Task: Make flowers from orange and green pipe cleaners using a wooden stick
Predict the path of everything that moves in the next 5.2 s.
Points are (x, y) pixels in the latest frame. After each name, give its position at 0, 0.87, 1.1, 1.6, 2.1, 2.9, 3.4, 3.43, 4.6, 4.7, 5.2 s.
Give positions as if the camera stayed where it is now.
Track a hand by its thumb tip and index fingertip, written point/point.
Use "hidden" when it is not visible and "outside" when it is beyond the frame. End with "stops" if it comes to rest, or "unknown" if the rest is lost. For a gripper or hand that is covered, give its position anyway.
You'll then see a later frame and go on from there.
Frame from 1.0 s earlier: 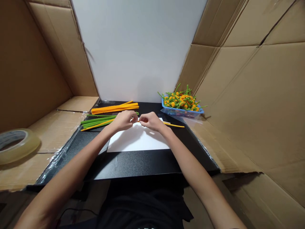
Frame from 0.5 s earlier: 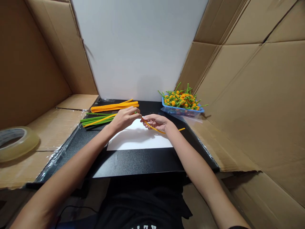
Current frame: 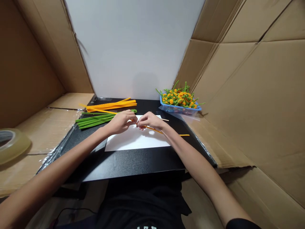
long orange pipe cleaner: (138, 124) (141, 126) (139, 125) (140, 126) (142, 129) (141, 129) (143, 124) (143, 123) (130, 108) (124, 116) (133, 123)
wooden stick: (164, 120) (164, 120) (164, 120) (164, 120) (164, 120) (164, 120) (164, 120) (164, 120) (164, 120) (152, 115) (133, 102)
left hand: (135, 122)/(136, 124) (138, 124)/(138, 126) (137, 124)/(138, 126) (138, 125)/(138, 126) (137, 128)/(139, 130) (140, 133)/(139, 133) (133, 124)/(135, 126) (132, 123)/(134, 125) (80, 88)/(83, 92) (70, 88)/(75, 90) (129, 107)/(130, 109)
right hand: (137, 125)/(137, 126) (140, 125)/(141, 128) (140, 127)/(140, 128) (141, 127)/(142, 130) (143, 129)/(142, 133) (145, 132)/(140, 131) (160, 124)/(158, 124) (161, 124)/(159, 124) (159, 115)/(159, 117) (155, 116)/(155, 117) (135, 110)/(132, 105)

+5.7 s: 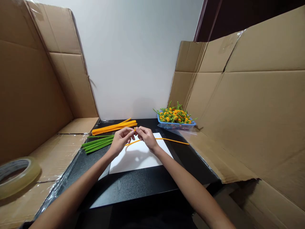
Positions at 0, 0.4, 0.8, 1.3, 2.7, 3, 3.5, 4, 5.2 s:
long orange pipe cleaner: (133, 142) (132, 142) (132, 141) (138, 134) (128, 145) (128, 151) (131, 152) (135, 149) (135, 150)
wooden stick: (136, 129) (135, 132) (136, 135) (133, 141) (136, 131) (139, 127) (143, 127) (145, 129) (147, 162)
left hand: (136, 132)/(135, 133) (136, 134)/(135, 135) (135, 136)/(134, 138) (133, 144)/(134, 142) (132, 134)/(132, 137) (131, 134)/(131, 138) (132, 132)/(131, 132) (135, 135)/(136, 134) (134, 157)/(134, 156)
right hand: (136, 128)/(138, 136) (137, 129)/(139, 137) (136, 133)/(139, 141) (132, 146)/(136, 147) (141, 131)/(137, 131) (130, 135)/(133, 137) (134, 135)/(132, 136) (136, 138)/(132, 138) (134, 154)/(137, 155)

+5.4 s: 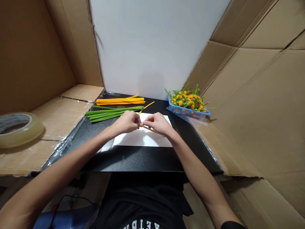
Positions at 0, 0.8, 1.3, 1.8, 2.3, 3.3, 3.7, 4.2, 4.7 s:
long orange pipe cleaner: (142, 125) (149, 122) (145, 118) (143, 127) (143, 115) (144, 125) (171, 120) (172, 124) (160, 133)
wooden stick: (150, 129) (152, 108) (159, 122) (156, 137) (147, 113) (156, 133) (149, 128) (147, 116) (157, 121)
left hand: (140, 126)/(140, 127) (138, 108)/(140, 110) (145, 117)/(143, 120) (144, 127)/(142, 129) (138, 110)/(140, 111) (143, 123)/(142, 127) (145, 127)/(141, 131) (139, 114)/(137, 120) (144, 119)/(135, 125)
right hand: (143, 124)/(143, 127) (142, 113)/(142, 114) (144, 120)/(145, 123) (143, 125)/(145, 127) (141, 117)/(141, 115) (142, 124)/(145, 126) (144, 125)/(144, 127) (143, 119)/(141, 117) (144, 120)/(148, 125)

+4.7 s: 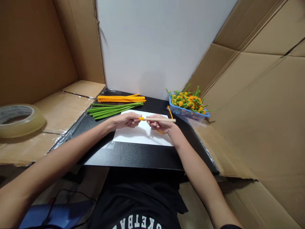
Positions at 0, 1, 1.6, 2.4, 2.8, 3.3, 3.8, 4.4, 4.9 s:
wooden stick: (157, 120) (157, 134) (155, 111) (150, 110) (151, 110) (154, 133) (150, 112) (159, 128) (151, 111)
left hand: (144, 116)/(135, 122) (145, 125)/(134, 128) (143, 107)/(135, 115) (138, 106)/(133, 115) (140, 105)/(134, 114) (143, 125)/(133, 126) (139, 108)/(134, 116) (147, 123)/(135, 126) (140, 107)/(134, 115)
right hand: (145, 118)/(148, 123) (146, 121)/(150, 125) (143, 116)/(144, 122) (147, 112)/(148, 116) (144, 115)/(145, 121) (147, 124)/(151, 127) (145, 114)/(146, 119) (148, 120)/(153, 123) (144, 116)/(144, 120)

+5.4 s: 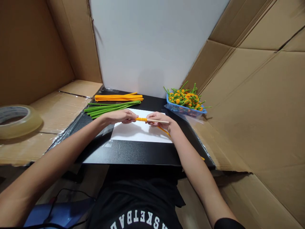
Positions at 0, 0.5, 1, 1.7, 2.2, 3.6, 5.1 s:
long orange pipe cleaner: (161, 128) (142, 119) (141, 109) (140, 111) (143, 107) (144, 130) (141, 116)
wooden stick: (152, 121) (145, 119) (144, 110) (148, 107) (149, 102) (151, 132) (146, 116)
left hand: (140, 120)/(131, 122) (137, 117)/(132, 122) (135, 106)/(132, 115) (140, 106)/(134, 117) (139, 103)/(133, 115) (140, 132)/(130, 130) (141, 109)/(140, 113)
right hand: (147, 120)/(147, 123) (146, 119)/(145, 121) (145, 110)/(141, 110) (145, 108)/(142, 108) (147, 104)/(150, 105) (146, 130)/(146, 130) (144, 116)/(143, 118)

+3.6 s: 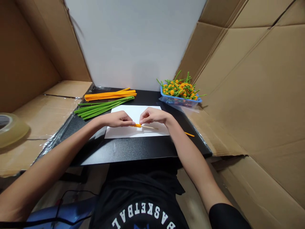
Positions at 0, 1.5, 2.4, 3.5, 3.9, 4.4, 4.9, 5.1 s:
long orange pipe cleaner: (138, 125) (134, 112) (133, 109) (132, 111) (137, 119) (133, 108) (136, 110) (137, 111)
wooden stick: (145, 127) (139, 111) (135, 109) (140, 109) (142, 123) (137, 104) (136, 105) (140, 106)
left hand: (134, 128)/(123, 127) (133, 105)/(133, 109) (126, 113)/(128, 112) (134, 112)/(125, 117) (137, 123)/(130, 127) (130, 102)/(127, 112) (129, 103)/(126, 108) (132, 103)/(128, 113)
right hand: (140, 125)/(141, 126) (137, 111)/(137, 113) (136, 109)/(133, 110) (138, 110)/(139, 114) (134, 114)/(139, 119) (133, 112)/(138, 119) (135, 113)/(139, 119) (135, 115)/(138, 121)

